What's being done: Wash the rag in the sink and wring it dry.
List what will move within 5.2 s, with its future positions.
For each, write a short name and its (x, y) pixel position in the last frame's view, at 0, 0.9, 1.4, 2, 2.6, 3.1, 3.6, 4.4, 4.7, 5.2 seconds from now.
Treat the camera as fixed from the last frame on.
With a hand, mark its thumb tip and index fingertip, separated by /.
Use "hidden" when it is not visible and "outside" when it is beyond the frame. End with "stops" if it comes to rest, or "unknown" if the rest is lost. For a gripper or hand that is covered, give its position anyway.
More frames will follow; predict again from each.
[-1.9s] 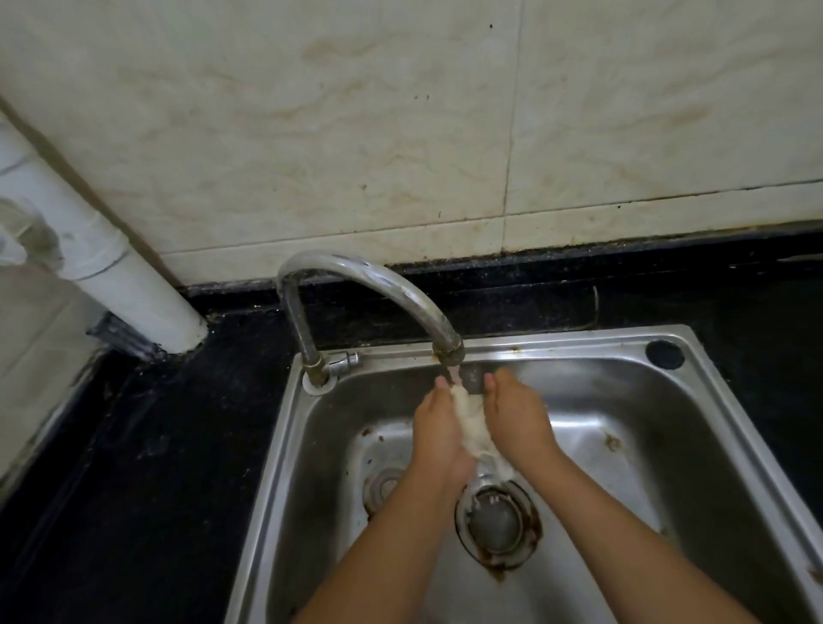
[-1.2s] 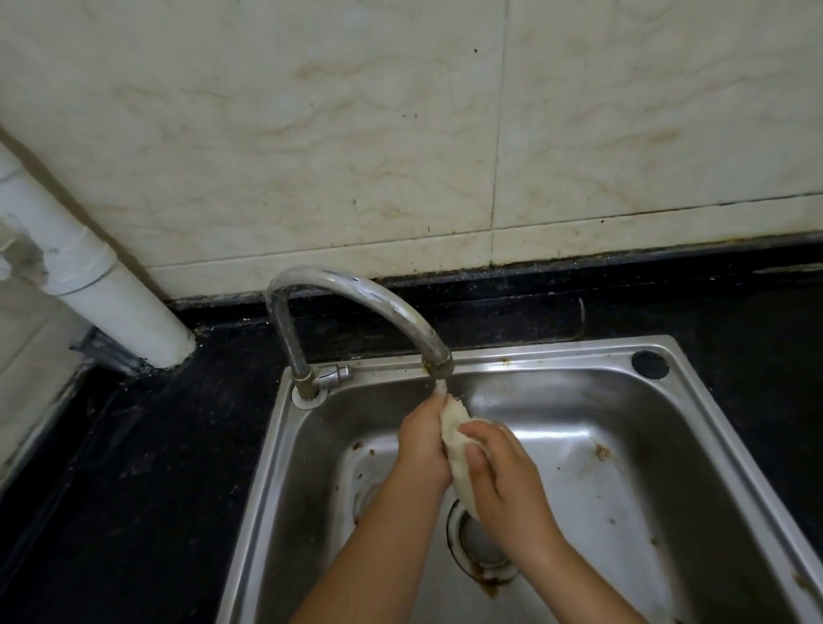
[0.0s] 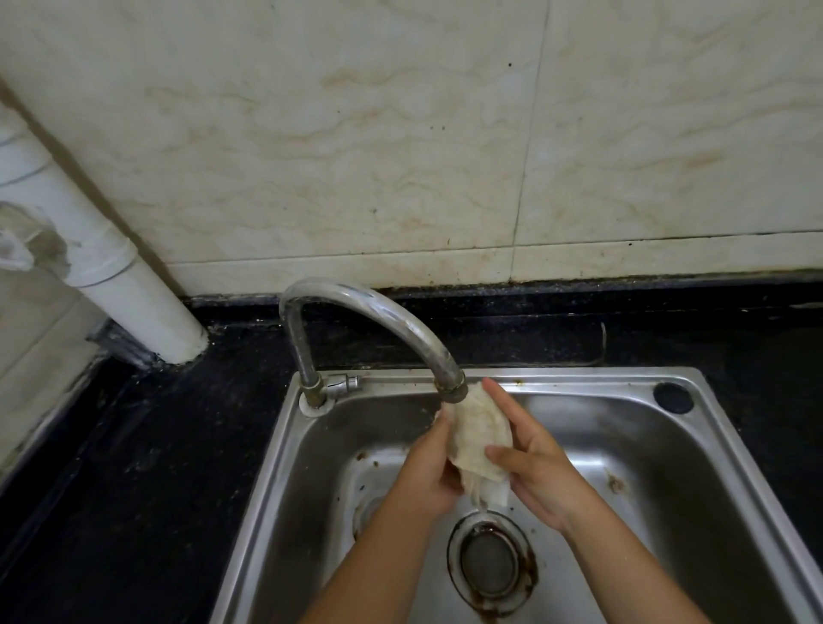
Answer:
white rag: (478, 441) (442, 469) (469, 432) (460, 437) (448, 445) (457, 434) (452, 443) (461, 459) (464, 451) (452, 423)
left hand: (450, 404)/(482, 408) (420, 423)/(430, 432) (447, 397)/(462, 408) (456, 396)/(458, 401) (412, 388)/(419, 394) (420, 407)/(428, 404) (420, 393)/(451, 412) (441, 420)/(441, 399) (449, 406)/(463, 412) (443, 394)/(458, 391)
right hand: (470, 452)/(473, 390) (459, 444)/(445, 421) (481, 407)/(471, 419) (460, 414)/(462, 455) (461, 467)/(450, 436) (464, 409)/(473, 425) (464, 413)/(470, 437) (472, 423)/(469, 415) (473, 419)/(466, 439) (463, 392)/(461, 409)

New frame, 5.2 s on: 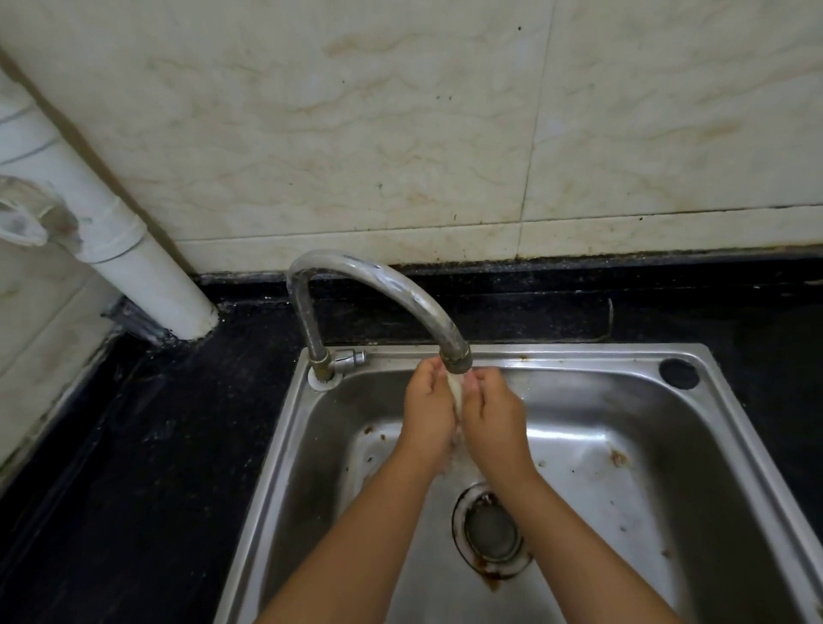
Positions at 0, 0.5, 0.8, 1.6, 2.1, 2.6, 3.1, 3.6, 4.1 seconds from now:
white rag: (457, 396) (465, 398) (472, 416) (456, 412) (430, 414) (451, 475) (502, 572) (530, 592) (485, 610)
chrome faucet handle: (356, 358) (356, 358) (356, 358) (360, 353) (363, 335) (361, 352) stops
left hand: (448, 369)/(462, 366) (449, 372)/(462, 370) (441, 375)/(445, 364) (361, 353)/(363, 363) (360, 327)/(358, 338) (431, 447)/(426, 434) (520, 599)/(545, 532) (509, 563)/(541, 535) (499, 607)/(528, 610)
right hand: (468, 366)/(465, 382) (475, 372)/(466, 389) (499, 369)/(486, 386) (465, 395)/(463, 376) (444, 399)/(442, 380) (486, 491)/(470, 454) (568, 620)/(578, 500) (609, 601)/(586, 538) (571, 602)/(576, 532)

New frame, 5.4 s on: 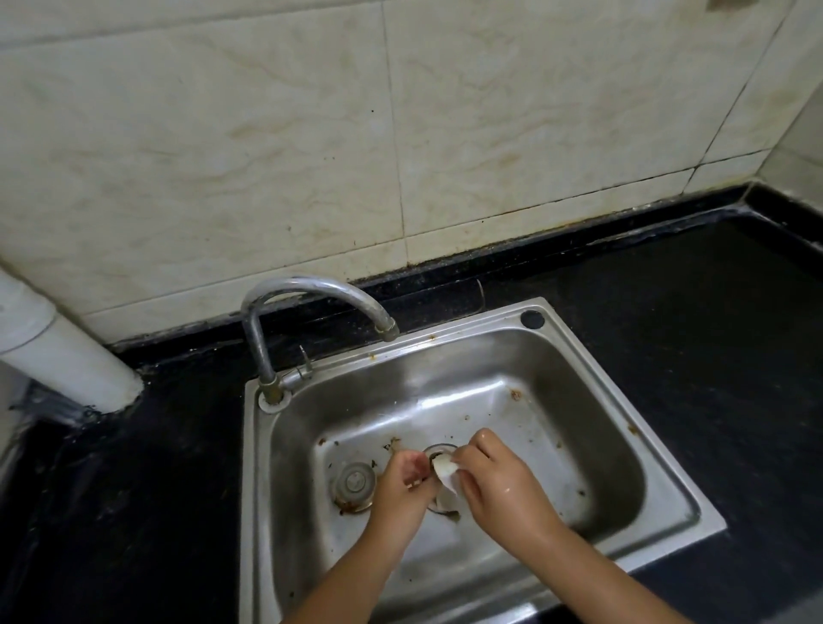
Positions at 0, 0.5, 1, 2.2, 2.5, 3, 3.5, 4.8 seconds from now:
white rag: (445, 471) (476, 482) (481, 473) (483, 450) (477, 444) (481, 464) (484, 456) (477, 476)
left hand: (445, 475)/(436, 460) (470, 494)/(480, 466) (506, 512)/(464, 430) (485, 463)/(480, 427) (490, 446)/(489, 453) (470, 460)/(478, 436) (482, 460)/(474, 427) (466, 465)/(464, 444)
right hand: (458, 474)/(451, 482) (477, 455)/(476, 426) (476, 451)/(477, 420) (489, 461)/(485, 449) (506, 457)/(483, 404) (477, 488)/(480, 488) (485, 470)/(480, 448) (505, 515)/(489, 504)

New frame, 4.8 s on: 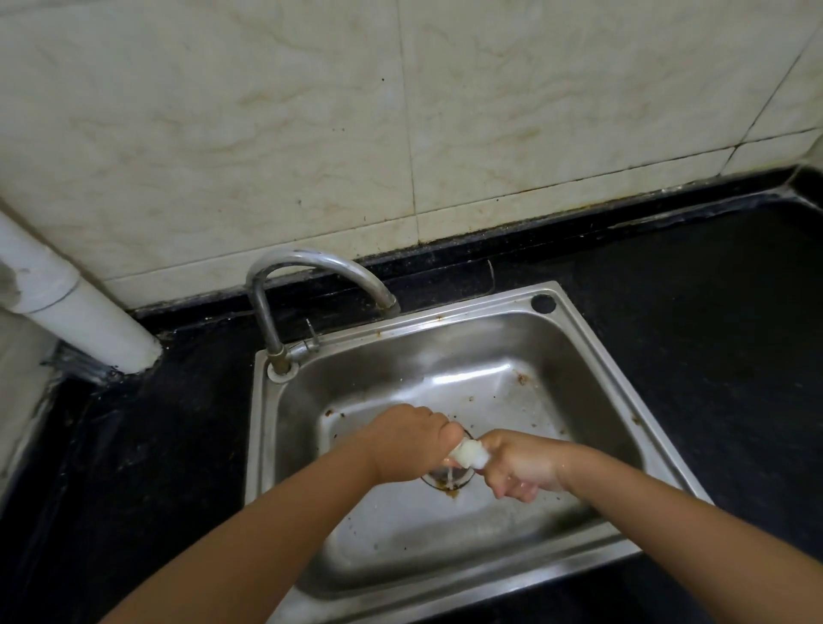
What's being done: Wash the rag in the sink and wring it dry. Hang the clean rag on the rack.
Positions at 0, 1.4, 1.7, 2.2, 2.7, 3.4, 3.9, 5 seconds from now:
white rag: (469, 454) (452, 266) (421, 311) (409, 356) (391, 427) (412, 436) (437, 479) (362, 363)
left hand: (460, 444)/(461, 423) (394, 282)/(411, 280) (358, 274)/(371, 296) (405, 342)/(388, 297) (372, 375)/(382, 361) (361, 381)/(371, 374) (409, 390)/(420, 389) (297, 290)/(241, 263)
right hand: (495, 494)/(478, 482) (482, 260)/(497, 171) (447, 269)/(429, 184) (399, 313)/(398, 311) (410, 428)/(365, 390) (448, 405)/(455, 401) (432, 414)/(440, 415) (396, 317)/(410, 260)

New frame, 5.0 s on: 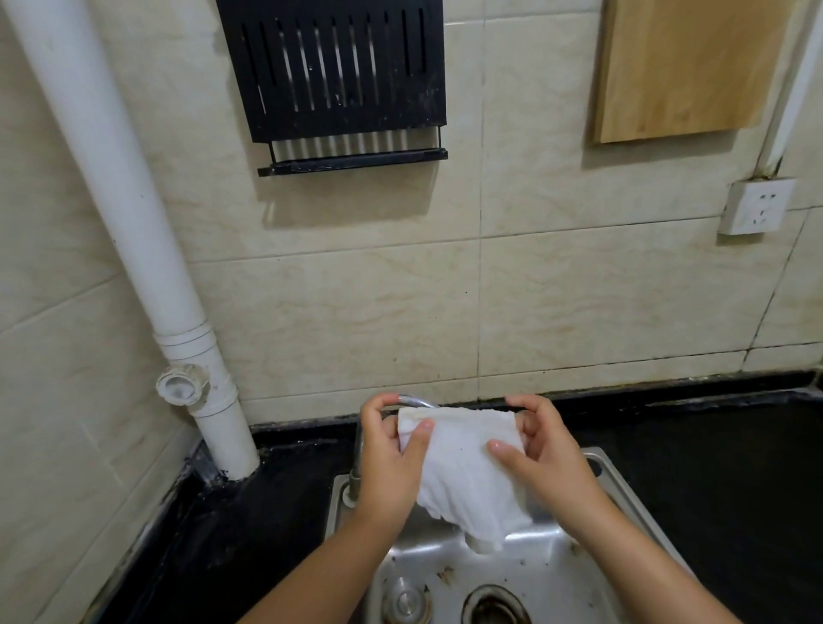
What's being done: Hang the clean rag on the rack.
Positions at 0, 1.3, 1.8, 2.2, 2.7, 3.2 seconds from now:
white rag: (463, 470) (408, 327) (385, 182) (385, 164) (392, 169) (386, 148)
left hand: (428, 420)/(407, 401) (383, 332)/(385, 314) (354, 174)/(352, 144) (335, 144)/(336, 138) (380, 195)/(364, 176) (371, 128)/(358, 141)
right hand: (483, 445)/(496, 410) (440, 311)/(432, 290) (416, 157)/(408, 151) (422, 152)/(413, 146) (422, 132)/(443, 141) (419, 160)/(405, 166)

